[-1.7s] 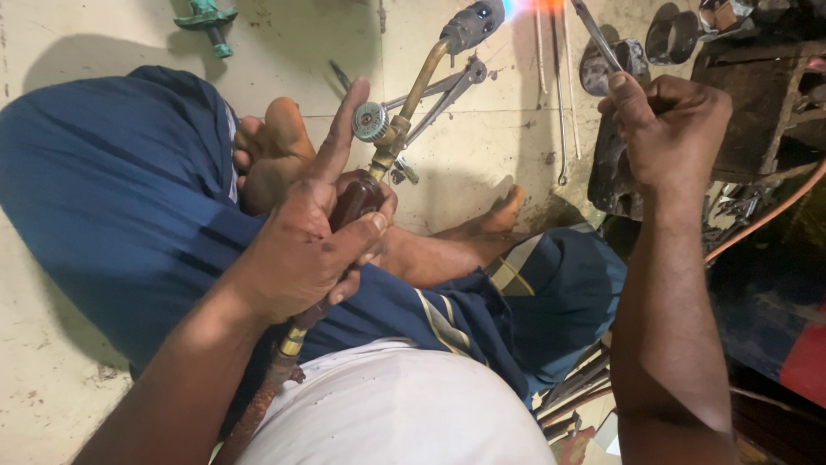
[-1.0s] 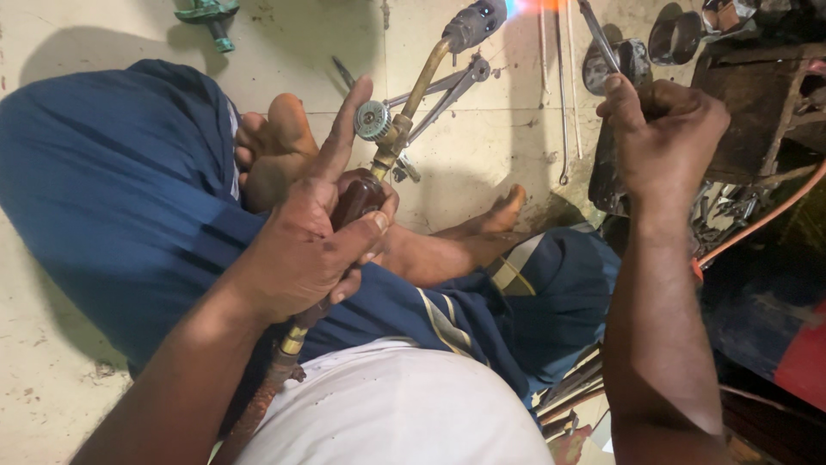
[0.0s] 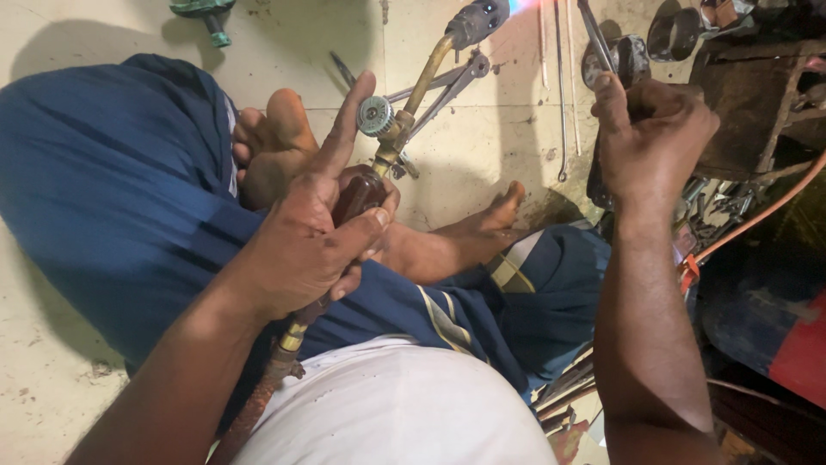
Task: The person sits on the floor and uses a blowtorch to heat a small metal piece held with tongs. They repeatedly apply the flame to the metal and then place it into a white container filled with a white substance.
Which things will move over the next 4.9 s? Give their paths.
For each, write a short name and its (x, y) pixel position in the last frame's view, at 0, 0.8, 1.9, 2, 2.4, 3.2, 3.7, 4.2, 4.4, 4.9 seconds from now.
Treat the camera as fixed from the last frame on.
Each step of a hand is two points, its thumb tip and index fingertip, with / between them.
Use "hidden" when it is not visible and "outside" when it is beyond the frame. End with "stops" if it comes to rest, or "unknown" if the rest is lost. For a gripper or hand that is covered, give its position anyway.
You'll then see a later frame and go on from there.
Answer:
metal tongs: (599, 44) (605, 41) (608, 42) (611, 42) (609, 42) (606, 43) (608, 43) (612, 42) stops
right hand: (614, 77)/(609, 103) (619, 81)/(632, 99) (625, 78)/(620, 94) (628, 76)/(620, 93) (623, 75)/(614, 99) (621, 79)/(617, 109) (625, 76)/(616, 107) (629, 78)/(619, 106) (631, 69)/(624, 107) (628, 71)/(621, 101)

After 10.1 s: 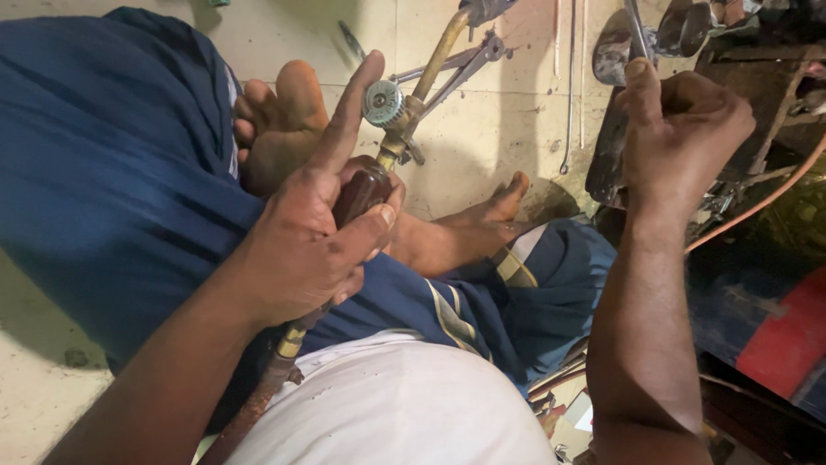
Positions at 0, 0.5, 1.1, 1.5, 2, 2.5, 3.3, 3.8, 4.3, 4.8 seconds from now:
brass gas blowtorch: (398, 128) (370, 111) (400, 135) (395, 132) (332, 110) (283, 102) (279, 111) (268, 115) stops
metal tongs: (638, 32) (628, 35) (620, 41) (615, 42) (594, 76) (458, 74) (514, 33) stops
left hand: (387, 226)/(368, 58) (368, 203)/(325, 33) (393, 225)/(371, 70) (387, 220)/(365, 60) (332, 210)/(260, 27) (297, 201)/(196, 9) (291, 203)/(188, 21) (284, 206)/(180, 25) (289, 206)/(193, 30) (289, 205)/(188, 30)
right hand: (648, 64)/(635, 94) (640, 69)/(638, 93) (629, 79)/(616, 98) (623, 77)/(617, 100) (602, 119)/(586, 140) (475, 97)/(464, 122) (510, 78)/(521, 75) (504, 78)/(515, 73) (515, 80)/(524, 80) (504, 80)/(515, 79)

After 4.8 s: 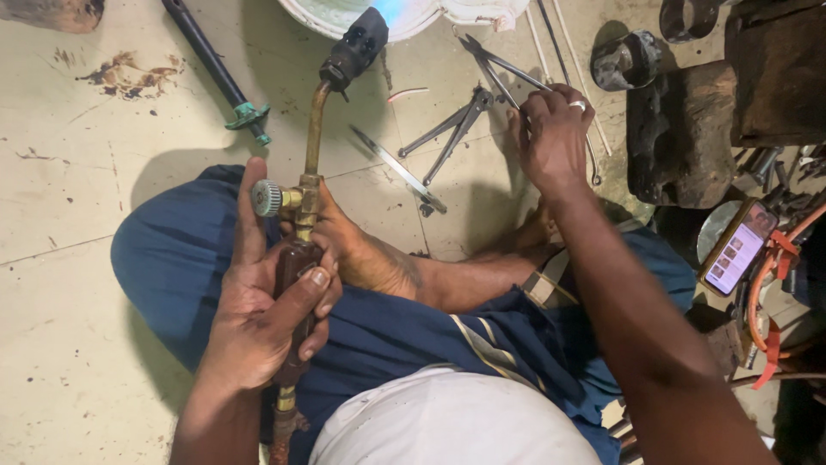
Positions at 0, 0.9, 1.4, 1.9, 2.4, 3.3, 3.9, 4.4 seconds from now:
brass gas blowtorch: (306, 209) (307, 210) (307, 211) (307, 211) (313, 210) (394, 192) stops
metal tongs: (510, 78) (498, 77) (500, 81) (497, 82) (495, 90) (528, 102) (529, 98) (531, 95)
left hand: (325, 272)/(244, 167) (324, 273)/(245, 168) (324, 273)/(247, 171) (325, 272)/(247, 168) (330, 275)/(256, 170) (401, 255)/(357, 151) (406, 255)/(362, 151) (405, 253)/(367, 155)
right hand: (513, 116)/(524, 112) (503, 121)/(512, 111) (506, 120)/(517, 115) (504, 116)/(513, 114) (505, 116)/(520, 126) (555, 127)/(548, 169) (559, 121)/(553, 163) (557, 118)/(558, 166)

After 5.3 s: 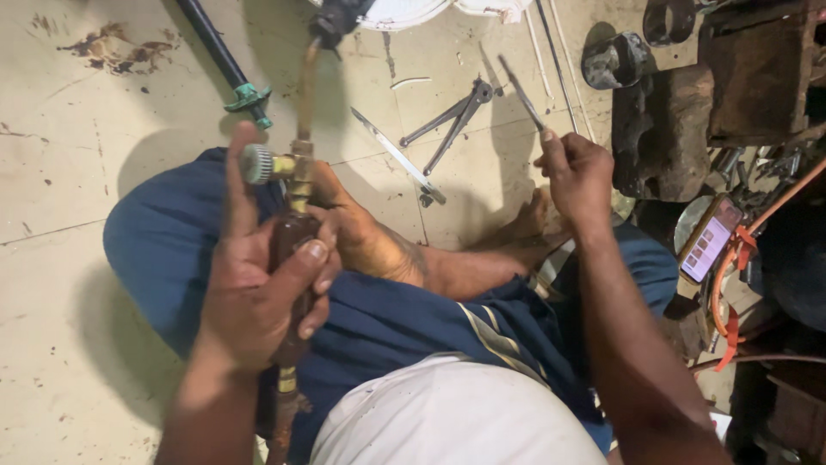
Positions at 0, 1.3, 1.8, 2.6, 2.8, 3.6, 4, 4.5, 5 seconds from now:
brass gas blowtorch: (301, 178) (302, 189) (315, 192) (270, 205) (236, 211) (245, 208) (253, 214) (232, 216) (216, 213)
metal tongs: (529, 106) (497, 110) (532, 143) (476, 92) (444, 72) (518, 76) (517, 2) (483, 6) (475, 5)
left hand: (320, 248)/(232, 133) (322, 254)/(240, 145) (335, 259)/(257, 145) (296, 273)/(196, 155) (269, 282)/(153, 170) (277, 275)/(169, 163) (283, 286)/(173, 169) (263, 283)/(151, 162) (251, 281)/(134, 176)
right hand: (546, 133)/(544, 161) (501, 143)/(516, 151) (582, 161)/(581, 201) (527, 102)/(530, 148) (487, 78)/(491, 125) (558, 116)/(538, 149) (565, 39)/(589, 30) (519, 31)/(544, 23) (498, 6)/(539, 21)

